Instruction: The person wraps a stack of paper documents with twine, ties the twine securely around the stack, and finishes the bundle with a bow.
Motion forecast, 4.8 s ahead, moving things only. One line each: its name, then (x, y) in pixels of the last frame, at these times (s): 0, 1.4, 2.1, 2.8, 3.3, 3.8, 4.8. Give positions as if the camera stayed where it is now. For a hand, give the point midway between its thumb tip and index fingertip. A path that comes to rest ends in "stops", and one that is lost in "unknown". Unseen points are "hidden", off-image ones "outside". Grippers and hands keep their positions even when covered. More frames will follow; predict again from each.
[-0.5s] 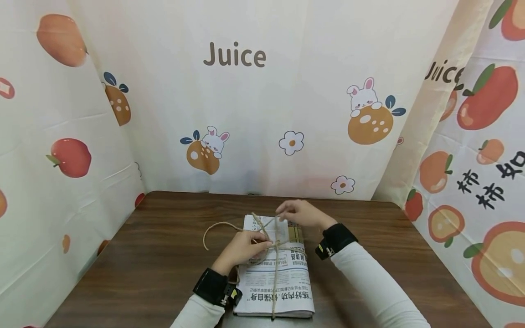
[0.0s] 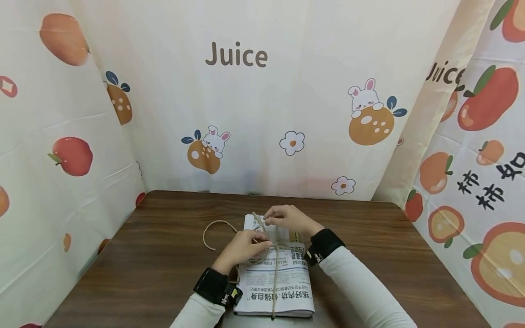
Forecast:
left hand: (271, 246) (272, 246) (272, 242) (273, 238) (273, 238) (251, 228) (238, 242)
right hand: (267, 221) (296, 223) (292, 222) (274, 237) (272, 240) (276, 239) (280, 240)

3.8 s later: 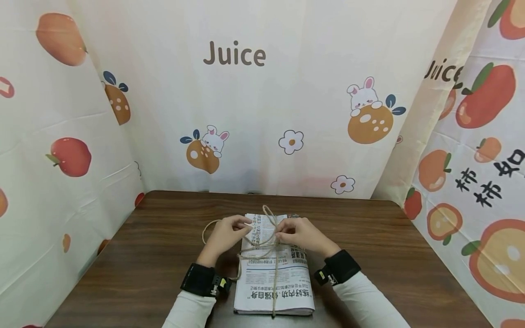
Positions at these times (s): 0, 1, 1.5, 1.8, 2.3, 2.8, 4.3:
left hand: (251, 228) (238, 241) (233, 231) (238, 233) (259, 234) (256, 244) (270, 254)

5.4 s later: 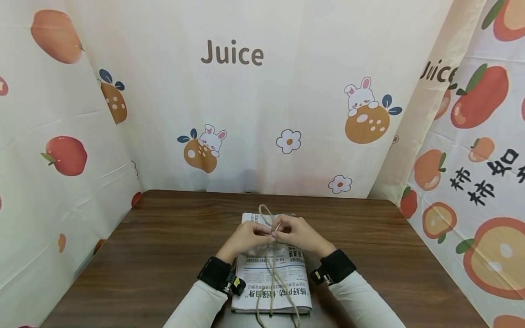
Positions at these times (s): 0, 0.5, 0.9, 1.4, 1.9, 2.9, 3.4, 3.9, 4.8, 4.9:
right hand: (272, 235) (276, 235) (286, 231) (300, 228) (284, 230) (274, 273) (274, 285) (286, 256) (300, 249) (290, 253)

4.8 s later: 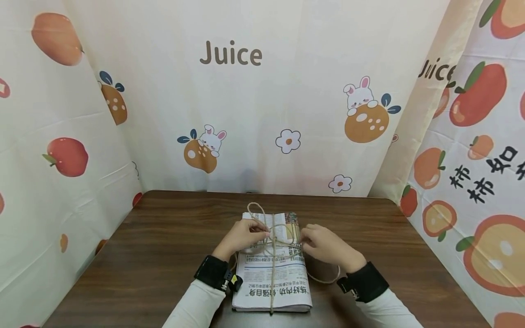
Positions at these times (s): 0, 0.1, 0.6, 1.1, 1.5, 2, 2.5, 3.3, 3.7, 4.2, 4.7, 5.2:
right hand: (300, 248) (291, 252) (275, 258) (287, 247) (300, 252) (289, 260) (286, 255) (286, 242) (286, 237) (287, 238) (285, 231) (288, 231)

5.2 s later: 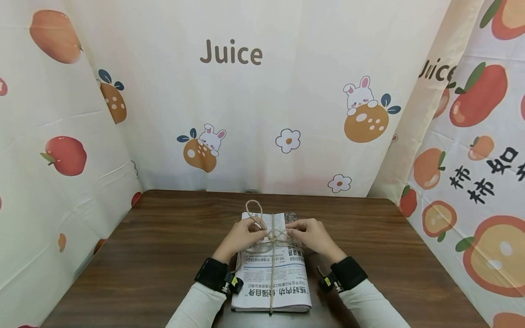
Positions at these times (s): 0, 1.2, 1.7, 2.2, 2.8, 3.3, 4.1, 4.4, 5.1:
left hand: (266, 233) (256, 227) (250, 232) (240, 236) (241, 235) (251, 233) (256, 227) (252, 231) (243, 236)
right hand: (287, 231) (297, 225) (310, 229) (323, 233) (324, 236) (312, 233) (290, 241) (295, 243) (295, 243)

